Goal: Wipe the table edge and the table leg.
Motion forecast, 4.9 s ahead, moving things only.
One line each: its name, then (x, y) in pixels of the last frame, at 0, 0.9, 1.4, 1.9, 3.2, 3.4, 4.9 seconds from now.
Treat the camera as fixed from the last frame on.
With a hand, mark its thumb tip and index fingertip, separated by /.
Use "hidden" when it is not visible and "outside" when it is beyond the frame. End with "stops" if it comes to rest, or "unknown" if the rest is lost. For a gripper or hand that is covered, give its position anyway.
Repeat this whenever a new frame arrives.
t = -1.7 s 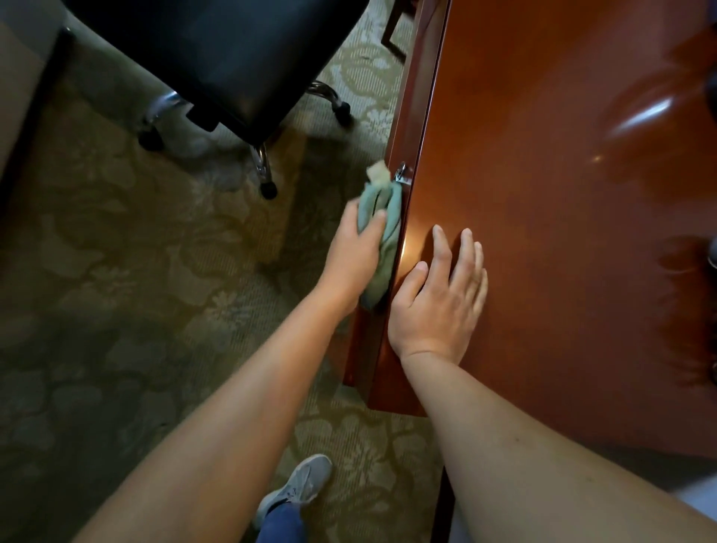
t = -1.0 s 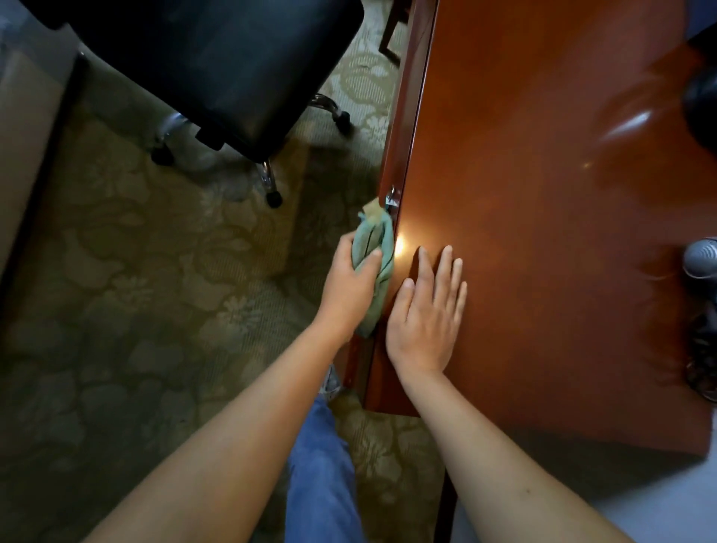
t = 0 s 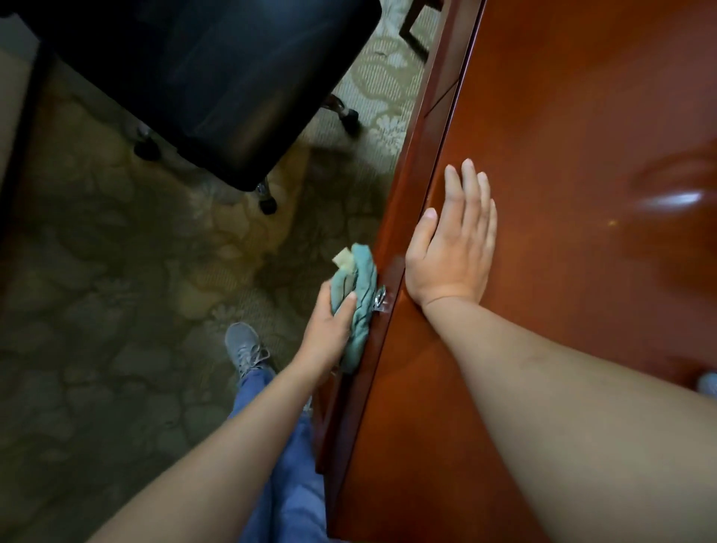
green cleaning cloth: (355, 302) (381, 237) (390, 253) (419, 148) (434, 71) outside (432, 28)
left hand: (357, 293)/(354, 276) (390, 218)/(389, 208) (395, 235)/(395, 218) (424, 125)/(418, 113) (443, 47)/(440, 37) outside outside/(432, 1)
right hand: (436, 210)/(459, 168) (436, 212)/(459, 167) (438, 211)/(458, 167) (438, 211)/(458, 169) outside outside outside

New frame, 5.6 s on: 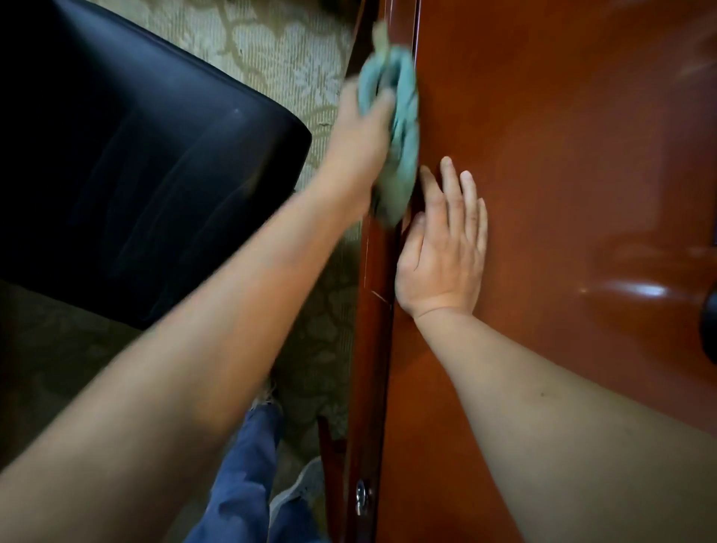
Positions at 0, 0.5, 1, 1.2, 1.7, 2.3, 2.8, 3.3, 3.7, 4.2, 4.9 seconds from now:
green cleaning cloth: (394, 128) (373, 342) (396, 93) (373, 203) (381, 130) (371, 102) (365, 127) outside (375, 36) (390, 23) outside
left hand: (388, 100)/(387, 86) (367, 321)/(370, 301) (395, 42)/(389, 32) (374, 171)/(369, 159) (381, 93)/(377, 85) (363, 74)/(363, 74) (364, 94)/(360, 95) outside (380, 17)/(368, 9) outside outside
right hand: (427, 215)/(431, 167) (428, 214)/(433, 165) (427, 218)/(435, 168) (425, 215)/(434, 167) (458, 103)/(443, 80) outside outside outside outside outside outside

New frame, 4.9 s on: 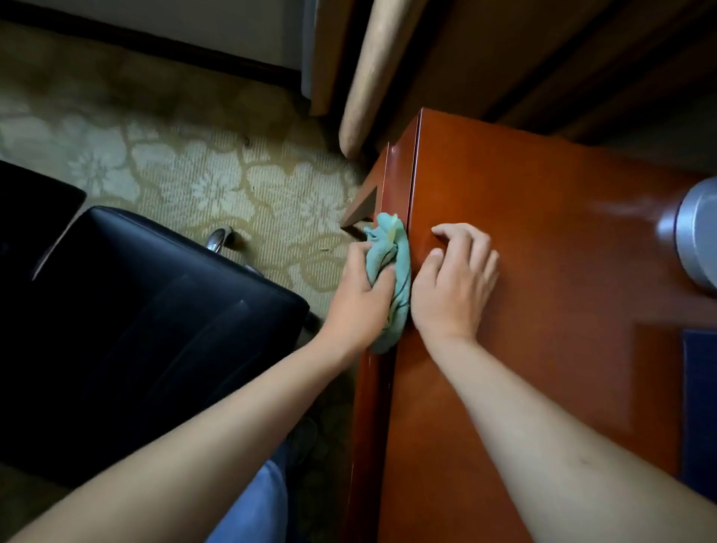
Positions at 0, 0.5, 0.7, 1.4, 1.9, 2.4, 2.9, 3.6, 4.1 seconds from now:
green cleaning cloth: (390, 279) (385, 176) (380, 221) (381, 175) (381, 178) (392, 137) (406, 124) (546, 133) (507, 128)
left hand: (388, 267)/(386, 254) (386, 153)/(379, 147) (382, 200)/(379, 198) (391, 148)/(379, 146) (385, 148)/(374, 152) (406, 115)/(400, 116) (433, 116)/(430, 108) (585, 130)/(585, 130) (536, 134)/(544, 129)
right hand: (441, 255)/(436, 233) (442, 127)/(447, 106) (443, 129)/(445, 109) (442, 126)/(445, 104) (440, 128)/(444, 106) (438, 129)/(445, 110) (435, 129)/(447, 107) (602, 161)/(635, 174) (628, 160)/(648, 173)

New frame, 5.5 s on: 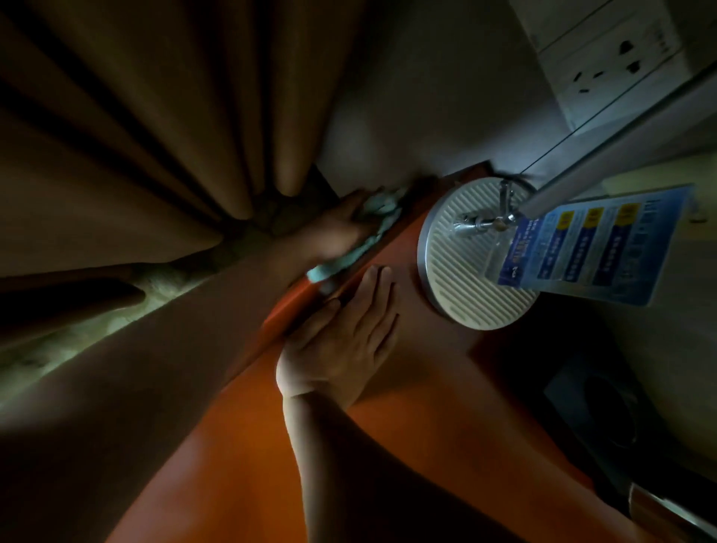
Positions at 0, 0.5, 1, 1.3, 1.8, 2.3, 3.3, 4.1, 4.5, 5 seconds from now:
green cleaning cloth: (361, 235) (349, 243) (336, 252) (217, 349) (290, 280) (217, 328) (155, 392) (137, 403) (136, 397) (172, 358)

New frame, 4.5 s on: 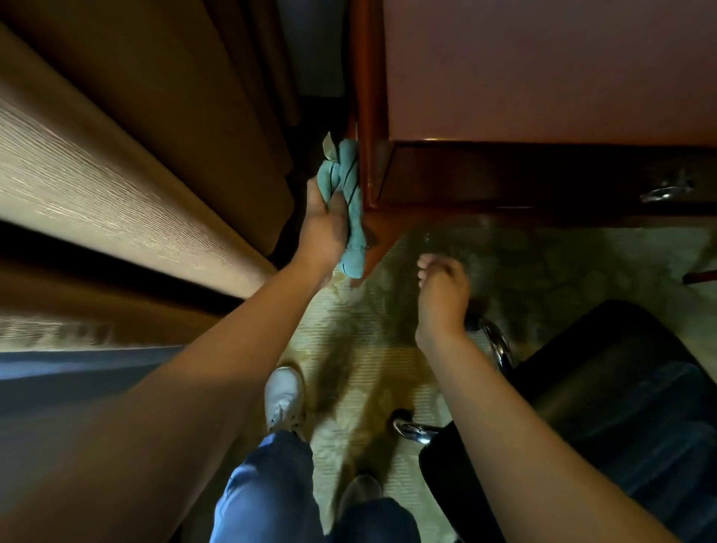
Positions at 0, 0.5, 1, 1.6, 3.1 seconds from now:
green cleaning cloth: (345, 206) (346, 250) (346, 217) (340, 229) (369, 274)
left hand: (342, 187)/(343, 176) (342, 243)/(341, 231) (343, 202)/(345, 188) (347, 211)/(346, 213) (357, 241)/(358, 249)
right hand: (424, 272)/(418, 258) (396, 223)/(380, 214) (403, 189)/(377, 186) (389, 196)/(370, 206) (377, 266)/(377, 260)

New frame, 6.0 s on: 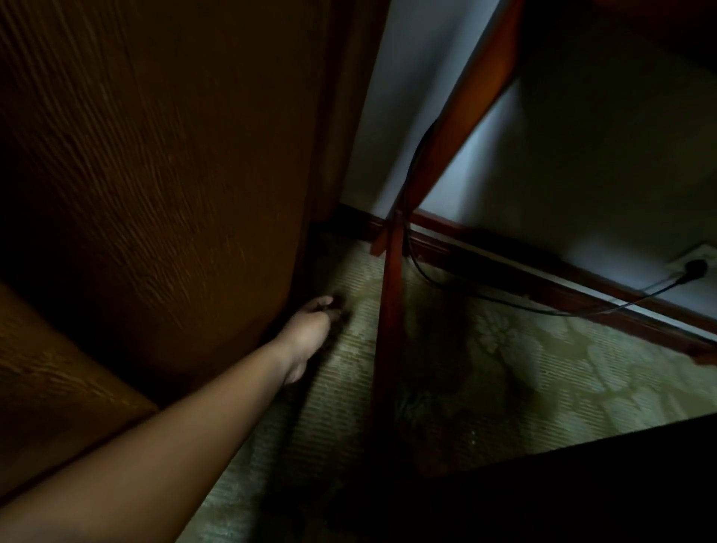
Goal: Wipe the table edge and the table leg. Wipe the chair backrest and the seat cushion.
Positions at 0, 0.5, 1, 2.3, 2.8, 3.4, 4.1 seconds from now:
green cleaning cloth: hidden hidden (356, 321) (558, 511) hidden hidden hidden
left hand: (338, 311)/(339, 300) (297, 292)/(301, 277) (298, 293)/(304, 279) (351, 421)/(359, 384) unknown

